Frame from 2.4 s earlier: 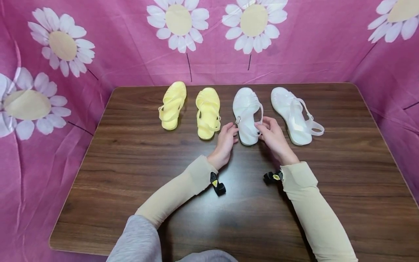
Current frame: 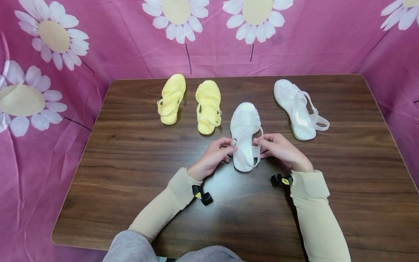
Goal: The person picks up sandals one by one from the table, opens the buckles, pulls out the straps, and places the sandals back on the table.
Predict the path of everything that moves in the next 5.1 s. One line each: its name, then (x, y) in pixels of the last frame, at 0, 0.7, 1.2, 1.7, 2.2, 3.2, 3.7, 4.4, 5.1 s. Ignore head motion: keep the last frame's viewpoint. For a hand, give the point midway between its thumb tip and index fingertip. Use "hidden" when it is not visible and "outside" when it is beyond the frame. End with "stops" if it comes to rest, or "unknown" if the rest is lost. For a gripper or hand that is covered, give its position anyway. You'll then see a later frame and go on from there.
right hand: (259, 144) (258, 146) (264, 139) (257, 133) (241, 147) (243, 149) stops

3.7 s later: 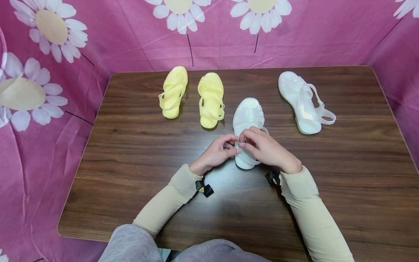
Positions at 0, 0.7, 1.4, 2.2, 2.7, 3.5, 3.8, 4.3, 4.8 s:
right hand: (247, 145) (248, 145) (248, 145) (247, 145) (248, 141) (250, 137) (250, 137) (250, 138) (249, 141)

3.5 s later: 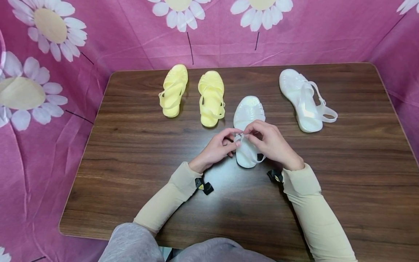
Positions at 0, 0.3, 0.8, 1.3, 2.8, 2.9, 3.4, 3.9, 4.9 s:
left hand: (246, 138) (247, 140) (248, 142) (248, 143) stops

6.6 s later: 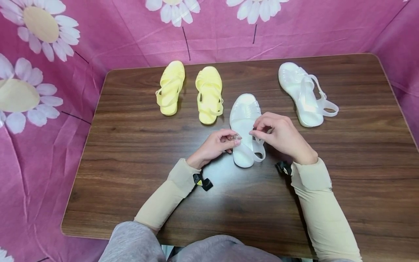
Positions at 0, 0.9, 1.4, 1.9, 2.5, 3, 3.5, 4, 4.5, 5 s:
white jelly sandal: (245, 130) (245, 129) (245, 129) (246, 130) (246, 130) (248, 127) (251, 117) (253, 104) (252, 99) (253, 98)
left hand: (245, 141) (246, 138) (245, 139) (239, 134) (241, 140) (243, 137) (246, 130) (252, 121) stops
right hand: (260, 134) (266, 127) (272, 131) (266, 140) (258, 148) (259, 145) (264, 133) (268, 121) (268, 118) (279, 113)

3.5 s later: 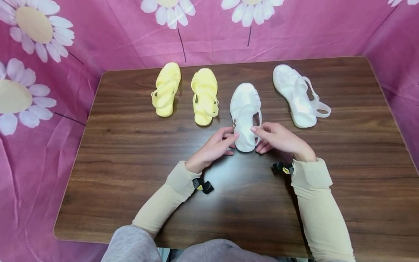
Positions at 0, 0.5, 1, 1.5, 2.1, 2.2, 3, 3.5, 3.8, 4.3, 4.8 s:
white jelly sandal: (245, 118) (248, 105) (247, 100) stops
white jelly sandal: (296, 96) (296, 96) (296, 96) (296, 96) (296, 96) (296, 96) (296, 96) (294, 100) (292, 106) (288, 114) (284, 118)
left hand: (241, 131) (246, 122) (246, 120) (247, 120) (253, 119) (262, 120) (301, 115) (298, 108) (297, 114) (294, 124) (288, 129)
right hand: (258, 134) (263, 122) (263, 119) (273, 114) (321, 98) (332, 96) (333, 99) (319, 106) (313, 111) (308, 121) (304, 125)

